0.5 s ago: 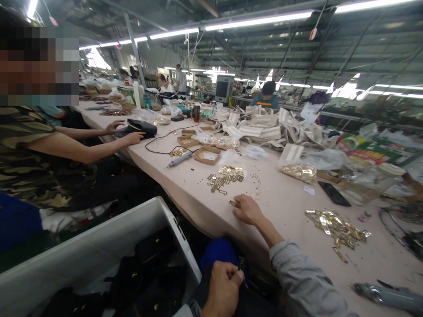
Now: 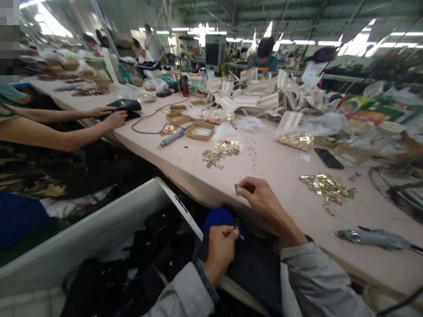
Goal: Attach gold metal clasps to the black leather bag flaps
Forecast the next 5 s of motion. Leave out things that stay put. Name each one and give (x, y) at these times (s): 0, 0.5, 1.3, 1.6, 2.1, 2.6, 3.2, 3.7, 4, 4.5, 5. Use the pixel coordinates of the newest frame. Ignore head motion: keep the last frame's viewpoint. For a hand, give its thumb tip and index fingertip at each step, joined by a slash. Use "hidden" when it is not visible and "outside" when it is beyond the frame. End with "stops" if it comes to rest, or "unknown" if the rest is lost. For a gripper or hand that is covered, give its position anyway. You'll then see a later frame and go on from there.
black leather bag: (250, 271) (250, 276) (249, 283) (249, 283) (257, 289) (262, 288) (261, 289) (256, 290) stops
gold metal clasp plate: (237, 188) (243, 228) (241, 232) (241, 231) (246, 233) stops
left hand: (241, 230)/(243, 240) (242, 233)/(249, 240) (241, 235)/(246, 245) (244, 234)/(248, 244) (246, 237)/(253, 239) (247, 241)/(250, 244) (247, 242)/(252, 243) (244, 240)/(247, 238) stops
right hand: (238, 192)/(237, 193) (244, 223)/(245, 225) (242, 225)/(242, 230) (244, 225)/(244, 226) (249, 235)/(243, 229) (252, 235)/(244, 228) (254, 237)/(248, 228) (250, 236)/(245, 228) stops

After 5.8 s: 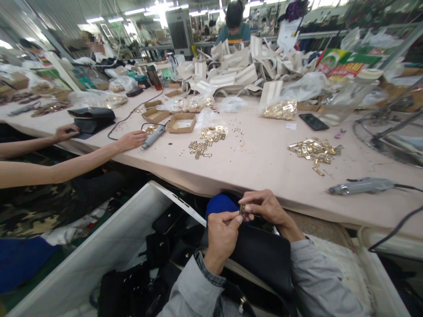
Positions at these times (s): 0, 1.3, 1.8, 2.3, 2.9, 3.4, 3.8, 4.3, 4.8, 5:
black leather bag: (254, 257) (261, 274) (267, 268) (266, 251) (267, 253) (265, 251) stops
grey corded electric screwdriver: (362, 186) (362, 186) (362, 186) (363, 185) (396, 191) (396, 185) (396, 180) (395, 178) (397, 179) (416, 181)
left hand: (243, 216)/(249, 212) (251, 223)/(248, 225) (255, 219)/(254, 222) (252, 217)/(245, 215) (255, 219)/(247, 217) (249, 217)/(244, 216) stops
right hand: (246, 210)/(241, 204) (248, 215)/(242, 210) (252, 218)/(244, 212) (372, 176)/(395, 188) (387, 178)/(396, 183) unknown

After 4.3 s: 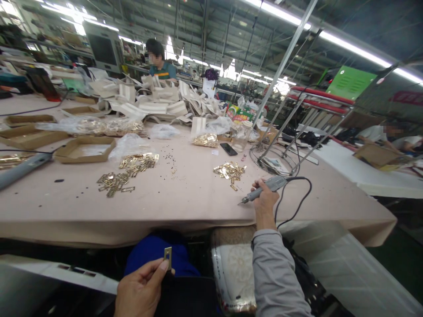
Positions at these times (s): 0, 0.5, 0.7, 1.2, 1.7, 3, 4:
black leather bag: (188, 298) (188, 298) (189, 297) outside outside outside outside
gold metal clasp plate: (168, 257) (168, 257) (170, 256) (176, 264) (173, 264) (170, 268) (176, 278)
grey corded electric screwdriver: (264, 188) (264, 189) (269, 189) (233, 222) (210, 230) (194, 236) (169, 250)
left hand: (170, 259)/(169, 260) (171, 260)/(169, 259) (170, 260)/(169, 260) (178, 263)/(182, 271) (173, 267)/(179, 277) (169, 272)/(175, 287) (178, 277)/(182, 294)
right hand: (259, 180)/(262, 181) (260, 180)/(264, 181) (263, 180)/(268, 181) (219, 210)/(226, 202) (195, 220)/(206, 211) (179, 227)/(189, 217) (144, 274)/(156, 249)

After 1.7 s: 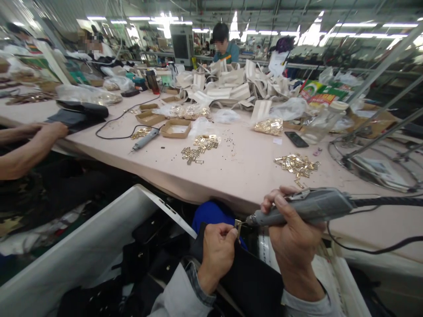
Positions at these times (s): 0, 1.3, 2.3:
black leather bag: (248, 280) (244, 282) (250, 297)
gold metal clasp plate: (237, 227) (236, 228) (240, 238)
grey corded electric screwdriver: (303, 209) (289, 207) (260, 209)
left hand: (238, 229)/(241, 238) (236, 231)/(239, 244) (242, 238)/(244, 252)
right hand: (276, 196)/(288, 192) (261, 197)/(270, 191) (231, 221)/(238, 207)

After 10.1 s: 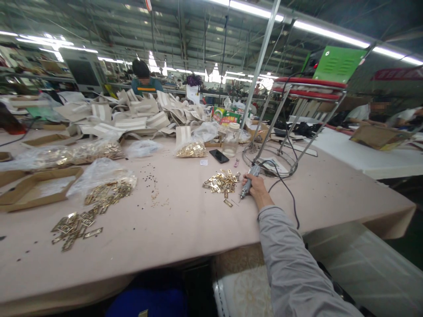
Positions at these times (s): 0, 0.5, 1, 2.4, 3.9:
grey corded electric screwdriver: (250, 180) (253, 190) (177, 305) outside outside
right hand: (249, 169)/(246, 171) (244, 179)/(249, 178) (148, 301)/(169, 269) outside outside

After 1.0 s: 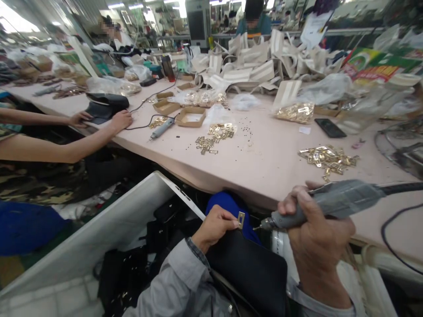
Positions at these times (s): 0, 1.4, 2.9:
black leather bag: (246, 269) (242, 279) (246, 281)
gold metal clasp plate: (241, 218) (237, 224) (238, 233)
grey corded electric screwdriver: (324, 205) (272, 212) (251, 214)
left hand: (241, 226)/(241, 230) (234, 231)/(235, 235) (237, 239)/(237, 238)
right hand: (297, 192)/(311, 184) (247, 204)/(260, 193) (225, 220)/(229, 213)

